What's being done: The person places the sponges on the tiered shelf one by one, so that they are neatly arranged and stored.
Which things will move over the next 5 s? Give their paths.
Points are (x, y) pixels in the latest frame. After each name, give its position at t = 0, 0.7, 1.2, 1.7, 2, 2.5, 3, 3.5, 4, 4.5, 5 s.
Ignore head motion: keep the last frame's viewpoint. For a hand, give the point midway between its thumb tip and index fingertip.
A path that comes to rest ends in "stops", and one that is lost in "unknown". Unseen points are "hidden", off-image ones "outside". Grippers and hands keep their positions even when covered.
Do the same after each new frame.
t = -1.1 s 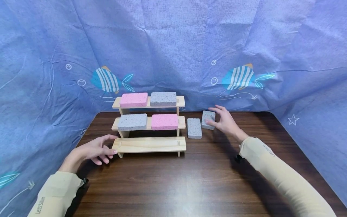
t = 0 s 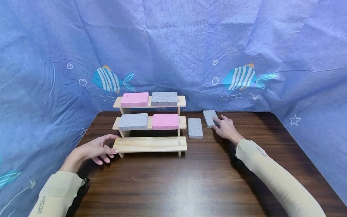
gray rectangular sponge: (210, 118) (212, 118) (212, 118) (214, 119) (214, 119) (215, 119) (217, 119) (216, 118) (211, 118) (201, 119) (187, 121)
right hand: (214, 123) (214, 124) (214, 124) (218, 122) (221, 123) (223, 121) (226, 119) (226, 119) (222, 119) (212, 120) (198, 121)

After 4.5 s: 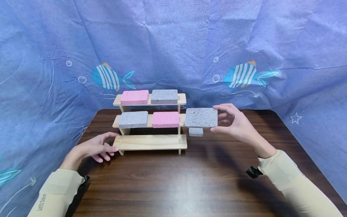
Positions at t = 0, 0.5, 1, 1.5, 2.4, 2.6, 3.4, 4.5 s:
gray rectangular sponge: (201, 118) (187, 119) (162, 129) (142, 141) (132, 141) stops
right hand: (213, 118) (199, 119) (174, 128) (152, 140) (138, 141) (138, 142) (140, 143) (140, 145)

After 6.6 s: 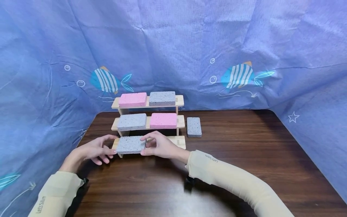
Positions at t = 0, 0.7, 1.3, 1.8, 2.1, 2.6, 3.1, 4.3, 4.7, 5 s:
gray rectangular sponge: (194, 127) (194, 127) (194, 127) (194, 127) (193, 126) (194, 122) (196, 121) (198, 120) stops
right hand: (140, 148) (165, 122) (192, 114) (193, 125) (193, 127) (198, 128) (200, 128) (202, 127) stops

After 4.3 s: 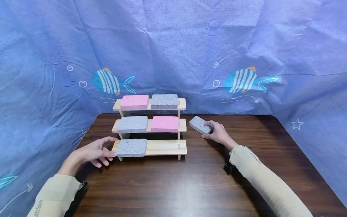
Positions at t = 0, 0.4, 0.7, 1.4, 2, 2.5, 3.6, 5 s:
gray rectangular sponge: (201, 125) (201, 125) (202, 125) (201, 127) (204, 119) (203, 115) (176, 141) (165, 147)
right hand: (204, 131) (205, 130) (205, 130) (206, 131) (211, 121) (212, 120) (186, 145) (172, 154)

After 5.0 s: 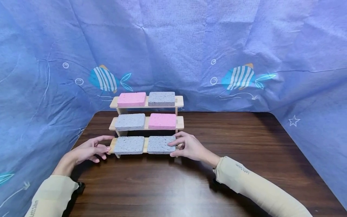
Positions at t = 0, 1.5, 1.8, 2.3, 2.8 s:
left hand: (110, 144) (110, 144) (110, 144) (110, 144) (103, 133)
right hand: (169, 152) (169, 151) (169, 150) (173, 148) (189, 131)

